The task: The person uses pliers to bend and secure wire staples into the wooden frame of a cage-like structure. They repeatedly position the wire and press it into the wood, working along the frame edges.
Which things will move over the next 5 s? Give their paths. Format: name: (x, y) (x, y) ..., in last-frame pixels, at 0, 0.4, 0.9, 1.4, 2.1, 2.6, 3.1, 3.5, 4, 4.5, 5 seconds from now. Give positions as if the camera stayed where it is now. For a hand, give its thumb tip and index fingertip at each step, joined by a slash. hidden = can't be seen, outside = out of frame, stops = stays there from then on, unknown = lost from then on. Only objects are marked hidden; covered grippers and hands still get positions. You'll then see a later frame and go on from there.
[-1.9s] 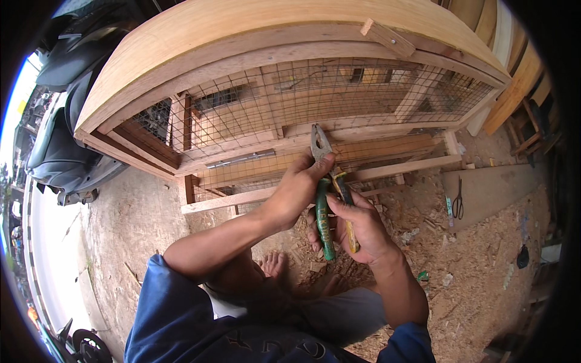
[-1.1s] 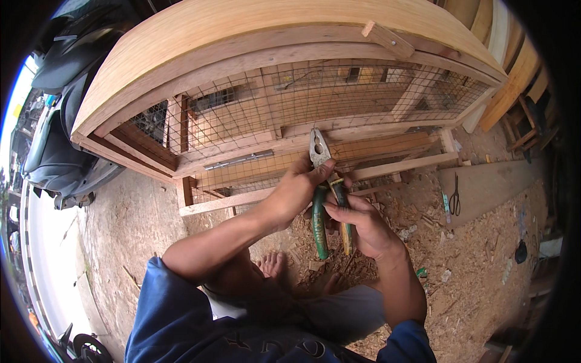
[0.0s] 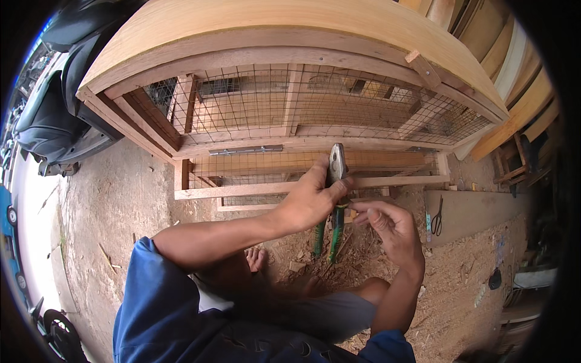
green-handled combination pliers: (335, 195) (358, 263) (355, 276) (357, 275) (356, 268) (321, 200) (296, 193) (297, 180) (300, 177) (302, 177) (310, 182)
left hand: (350, 181)/(341, 171) (347, 273)/(357, 250) (332, 284)/(352, 262) (333, 281)/(349, 263) (341, 277)/(354, 255) (352, 177)/(338, 172) (322, 173)/(304, 168) (319, 164)/(300, 151) (319, 164)/(301, 156) (322, 166)/(299, 163) (327, 177)/(305, 155)
right hand: (365, 205)/(358, 198) (347, 146)/(348, 135) (342, 136)/(336, 135) (342, 136)/(334, 133) (348, 139)/(340, 133) (297, 233)/(298, 225) (274, 219)/(268, 213) (272, 203)/(269, 199) (277, 199)/(274, 196) (283, 187)/(274, 183) (307, 196)/(284, 188)

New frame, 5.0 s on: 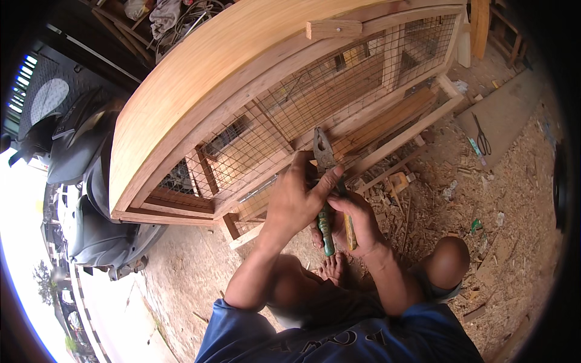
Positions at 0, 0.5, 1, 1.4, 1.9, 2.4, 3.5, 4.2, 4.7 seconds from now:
green-handled combination pliers: (330, 181) (343, 188) (346, 187) (355, 162) (360, 156) (363, 159) (361, 141) (350, 140) (362, 154)
left hand: (340, 170)/(316, 159) (347, 176)/(326, 168) (338, 171)/(327, 180) (344, 160)/(340, 167) (365, 160)/(358, 181) (367, 165)/(359, 185) (351, 142)/(373, 147) (338, 140)/(361, 149) (348, 150)/(369, 159)
right hand: (333, 195)/(312, 198) (348, 202)/(338, 208) (352, 212)/(339, 206) (358, 182)/(358, 176) (364, 168)/(371, 170) (371, 169)/(377, 170) (380, 145)/(375, 142) (372, 172)/(364, 146) (382, 174)/(381, 156)

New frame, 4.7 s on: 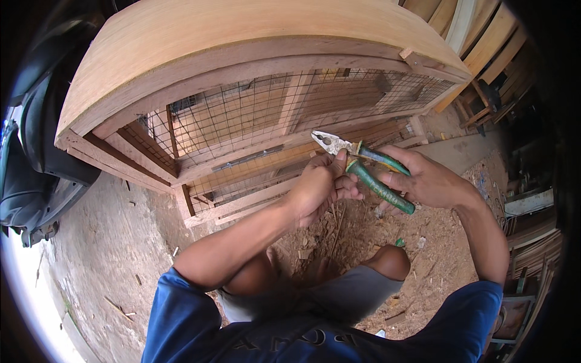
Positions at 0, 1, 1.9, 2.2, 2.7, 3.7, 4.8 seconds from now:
green-handled combination pliers: (355, 156) (344, 171) (350, 162) (351, 161) (351, 160) (349, 167) (343, 161)
left hand: (341, 149)/(354, 163) (336, 156)/(336, 166) (342, 145)/(342, 152) (342, 142)/(344, 151) (342, 141)/(348, 150) (342, 147)/(348, 157) (331, 138)/(333, 145)
right hand: (378, 177)/(370, 163) (352, 188)/(342, 194) (365, 177)/(354, 187) (362, 182)/(354, 189) (362, 178)/(349, 180) (354, 191)/(348, 184) (359, 176)/(340, 176)

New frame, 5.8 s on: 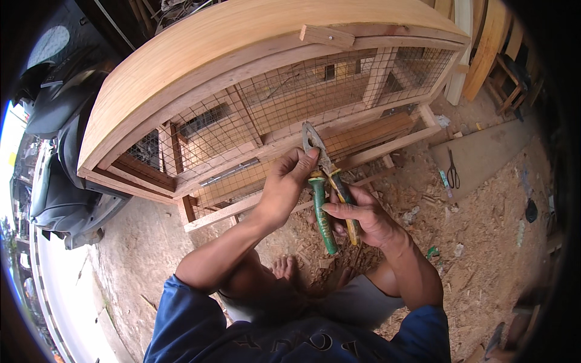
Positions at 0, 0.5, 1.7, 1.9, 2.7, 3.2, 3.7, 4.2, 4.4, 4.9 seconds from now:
green-handled combination pliers: (326, 176) (318, 168) (322, 180) (320, 175) (324, 164) (325, 162) (327, 162) (329, 160) (330, 160) (338, 188)
left hand: (312, 151)/(315, 166) (303, 145)/(311, 152) (312, 155)/(322, 165) (309, 151)/(320, 162) (305, 146)/(326, 147) (306, 145)/(324, 144) (307, 146)/(326, 145) (310, 148)/(329, 147) (311, 148)/(329, 145) (322, 163)/(338, 165)
right hand: (328, 204)/(315, 196) (325, 194)/(313, 188) (326, 204)/(317, 197) (321, 202)/(318, 195) (320, 195)/(330, 168) (334, 190)/(344, 164) (336, 192)/(345, 163) (343, 187)/(341, 176) (345, 184)/(343, 172) (342, 202)/(340, 194)

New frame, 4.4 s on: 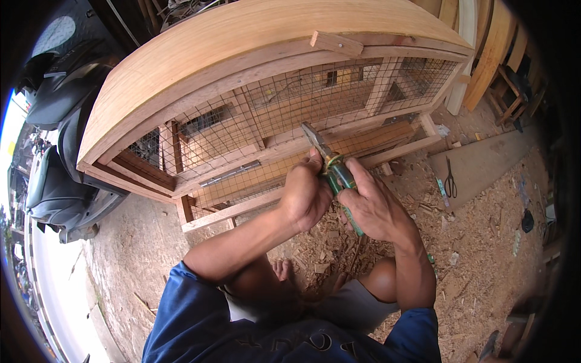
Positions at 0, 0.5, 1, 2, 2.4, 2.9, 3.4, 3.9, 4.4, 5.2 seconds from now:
green-handled combination pliers: (331, 165) (338, 194) (326, 177) (330, 174) (328, 174) (328, 172) (329, 171) (329, 174) stops
left hand: (312, 153)/(331, 151) (323, 168)/(339, 171) (315, 151)/(320, 160) (322, 156)/(327, 156) (322, 158)/(326, 158) (321, 155)/(325, 157) (320, 154)/(325, 153) (323, 152)/(317, 153) (326, 156)/(321, 157) (325, 152)/(323, 158)
right hand: (345, 189)/(343, 178) (342, 208)/(339, 200) (332, 195)/(320, 182) (334, 187)/(323, 180) (332, 188)/(320, 177) (333, 190)/(321, 179) (333, 184)/(326, 185) (337, 181)/(323, 187) (336, 191)/(320, 187) (337, 199)/(334, 196)

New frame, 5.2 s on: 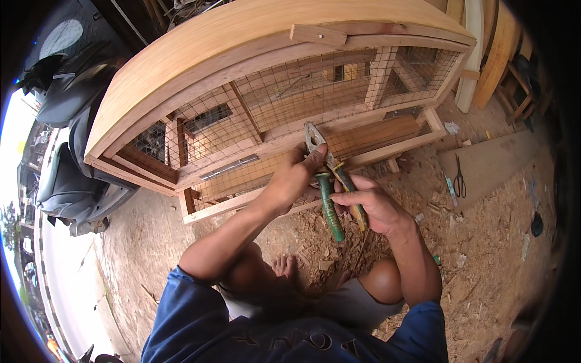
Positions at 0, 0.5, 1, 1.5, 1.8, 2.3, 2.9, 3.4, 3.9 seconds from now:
left hand: (323, 146)/(323, 153) (324, 144)/(327, 154) (320, 141)/(324, 148) (319, 140)/(323, 145) (322, 141)/(326, 147) (324, 157)/(331, 162) (326, 143)/(328, 155) (322, 136)/(326, 150) (320, 134)/(326, 145)
right hand: (333, 193)/(331, 190) (347, 210)/(352, 202) (343, 198)/(335, 191) (343, 171)/(327, 191) (346, 178)/(323, 184) (337, 204)/(328, 205) (349, 201)/(341, 208) (345, 194)/(326, 194) (348, 178)/(314, 184)

